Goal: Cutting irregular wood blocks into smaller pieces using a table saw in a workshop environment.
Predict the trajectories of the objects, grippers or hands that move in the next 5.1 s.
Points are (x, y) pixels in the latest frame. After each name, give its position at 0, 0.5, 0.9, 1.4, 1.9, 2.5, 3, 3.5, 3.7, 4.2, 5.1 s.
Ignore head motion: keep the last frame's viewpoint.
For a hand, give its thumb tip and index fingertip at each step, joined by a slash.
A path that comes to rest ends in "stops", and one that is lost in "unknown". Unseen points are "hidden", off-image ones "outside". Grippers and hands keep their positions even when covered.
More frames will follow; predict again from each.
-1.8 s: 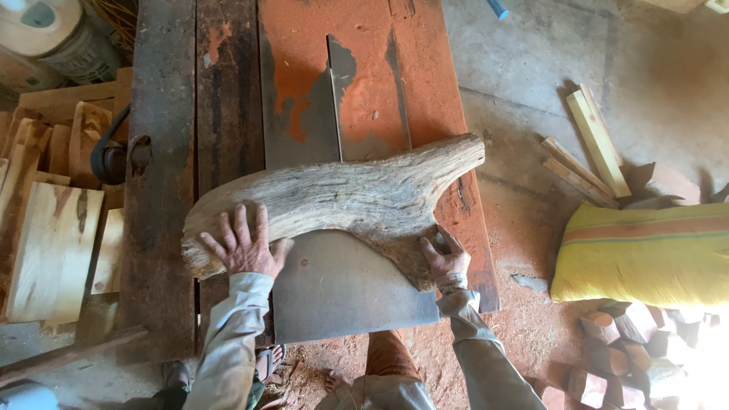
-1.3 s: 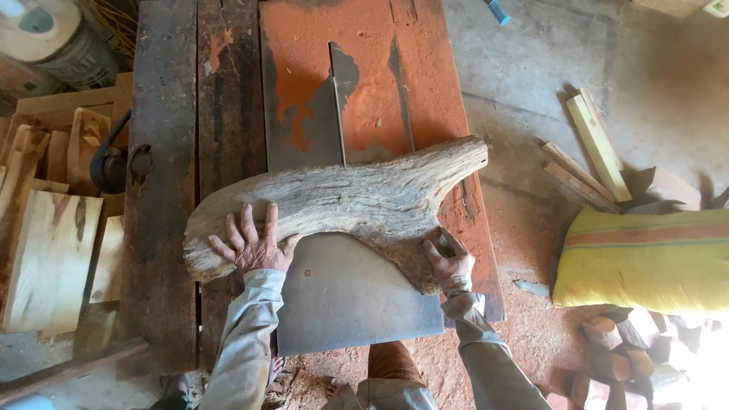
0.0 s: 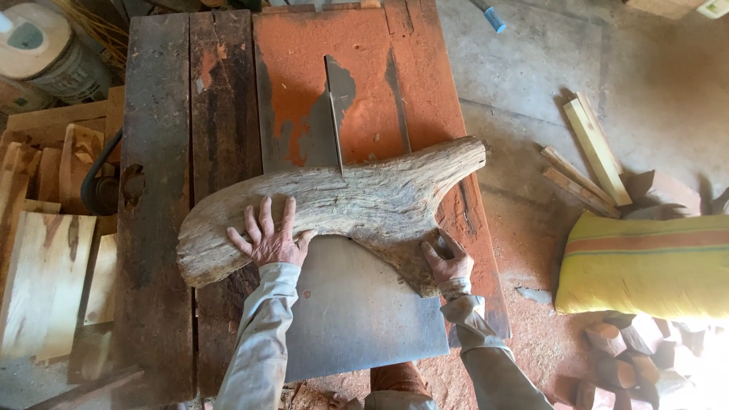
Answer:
forked weathered wood block: (350, 204) (352, 197) (353, 192) (356, 183) (393, 178) (433, 287) (434, 311) (408, 341) (380, 349) (335, 323) (315, 280)
curved weathered log section: hidden hidden hidden hidden (250, 173) (196, 250) (193, 260) (118, 385) stops
left hand: (310, 235)/(290, 202) (307, 225)/(290, 191) (307, 220)/(289, 186) (306, 209)/(287, 176) (288, 196)/(271, 155) (205, 284)/(196, 261) (214, 311)/(178, 270) (88, 295)/(162, 328) (104, 285)/(195, 295) outside/(165, 379) outside
right hand: (423, 245)/(440, 230) (419, 236)/(436, 222) (417, 233)/(435, 218) (415, 222)/(433, 209) (415, 217)/(432, 204) (464, 356)/(475, 331) (470, 385)/(478, 343) outside/(436, 383) outside/(406, 391) (409, 365)/(418, 352) (398, 286)/(413, 240)

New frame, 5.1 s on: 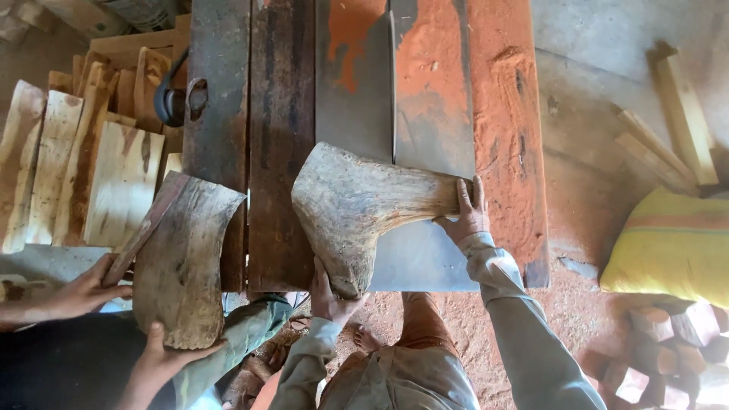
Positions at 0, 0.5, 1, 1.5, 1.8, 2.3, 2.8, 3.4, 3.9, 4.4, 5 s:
forked weathered wood block: (355, 205) (357, 196) (355, 189) (351, 181) (351, 173) (348, 156) (337, 129) (331, 178) (341, 177) (359, 250) (431, 260)
short branch stub: hidden hidden hidden hidden hidden hidden (421, 126) (458, 277) hidden hidden hidden
left hand: (116, 341)/(200, 327) (130, 340)/(211, 334) (147, 337)/(221, 345) (152, 335)/(219, 348) (229, 314)/(245, 327) (360, 242)/(311, 200) (359, 209)/(310, 168) (348, 259)/(303, 218) (363, 254)/(312, 225) (163, 320)/(220, 343) (147, 317)/(209, 345)
right hand: (436, 224)/(458, 179) (438, 217)/(461, 171) (436, 212)/(459, 165) (431, 201)/(458, 158) (432, 197)/(456, 150) (430, 182)/(455, 135) (433, 155)/(443, 104) (462, 317)/(482, 275) (412, 324)/(402, 305) (404, 279)/(380, 291) (430, 358)/(458, 295)

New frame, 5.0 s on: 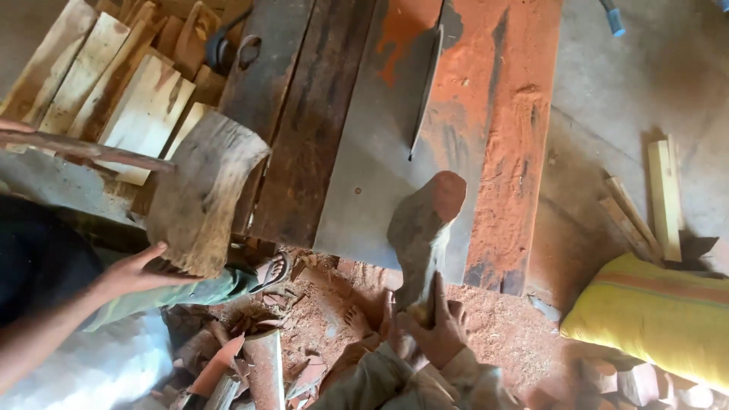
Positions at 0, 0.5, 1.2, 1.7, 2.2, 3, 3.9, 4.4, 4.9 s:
forked weathered wood block: (424, 239) (428, 236) (424, 240) (426, 240) (397, 248) (397, 195) (397, 178) (397, 171) (397, 171)
left hand: (146, 232)/(195, 276) (427, 310)/(411, 286) (401, 303)/(412, 294) (403, 305)/(419, 302) (372, 303)/(378, 301) (401, 221)/(404, 228) (397, 210)/(392, 216) (401, 197)/(395, 204) (400, 200)/(392, 207)
right hand: (405, 320)/(442, 272) (417, 311)/(444, 261) (447, 274)/(425, 284) (442, 286)/(417, 279) (390, 311)/(401, 274) (381, 246)/(387, 243) (387, 217)/(389, 220) (384, 208)/(387, 213) (384, 209)/(387, 214)

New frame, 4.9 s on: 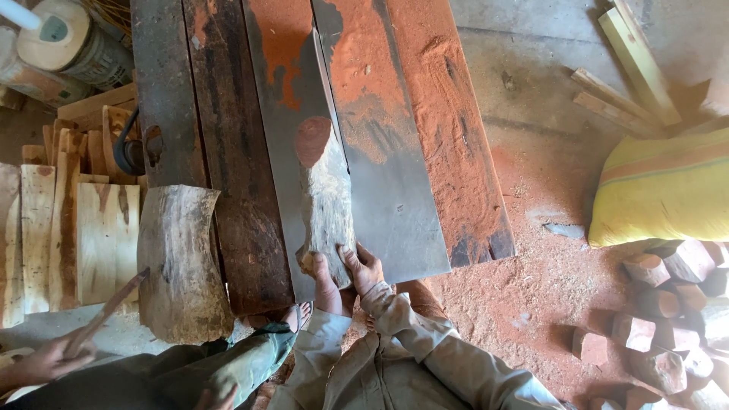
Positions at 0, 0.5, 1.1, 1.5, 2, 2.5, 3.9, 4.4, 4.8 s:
forked weathered wood block: (326, 200) (325, 191) (325, 186) (324, 182) (323, 180) (322, 178) (320, 172) (320, 169) (319, 165)
left hand: (328, 239)/(333, 240) (329, 226)/(333, 228) (324, 222)/(328, 225) (326, 220)/(330, 223) (327, 216)/(329, 220) (326, 213)/(328, 216) (328, 207)/(326, 211) (328, 202)/(325, 208) (328, 200)/(325, 206)
right hand: (334, 239)/(346, 237) (333, 230)/(344, 228) (334, 225)/(342, 224) (333, 224)/(341, 224) (332, 222)/(337, 223) (332, 220)/(337, 223) (332, 215)/(335, 218) (330, 212)/(334, 215) (331, 209)/(334, 213)

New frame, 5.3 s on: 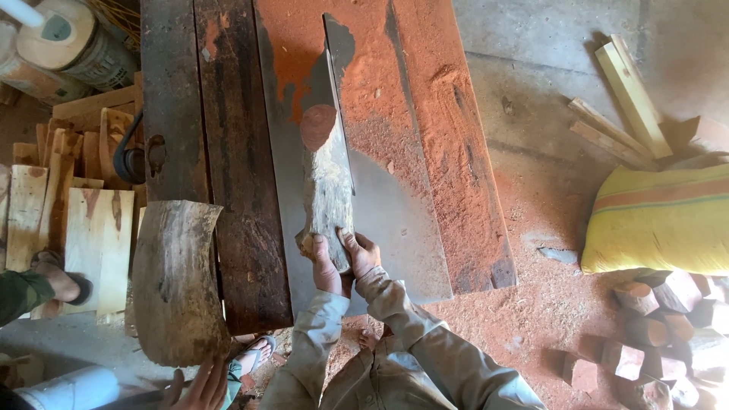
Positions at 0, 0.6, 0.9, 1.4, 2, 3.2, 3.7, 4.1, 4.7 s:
forked weathered wood block: (326, 183) (325, 177) (325, 174) (323, 168) (321, 154) (326, 187) (325, 179) (324, 172) (324, 163)
left hand: (336, 218)/(329, 222) (337, 214)/(329, 218) (339, 212)/(330, 216) (337, 205)/(328, 210) (335, 189)/(325, 195) (346, 232)/(331, 232) (342, 221)/(327, 223) (340, 217)/(325, 220) unknown
right hand: (334, 227)/(336, 231) (332, 221)/(335, 225) (332, 217)/(335, 222) (331, 211)/(334, 219) (334, 205)/(338, 216) (347, 244)/(348, 252) (346, 233)/(347, 241) (345, 227)/(344, 235) (343, 217)/(345, 226)

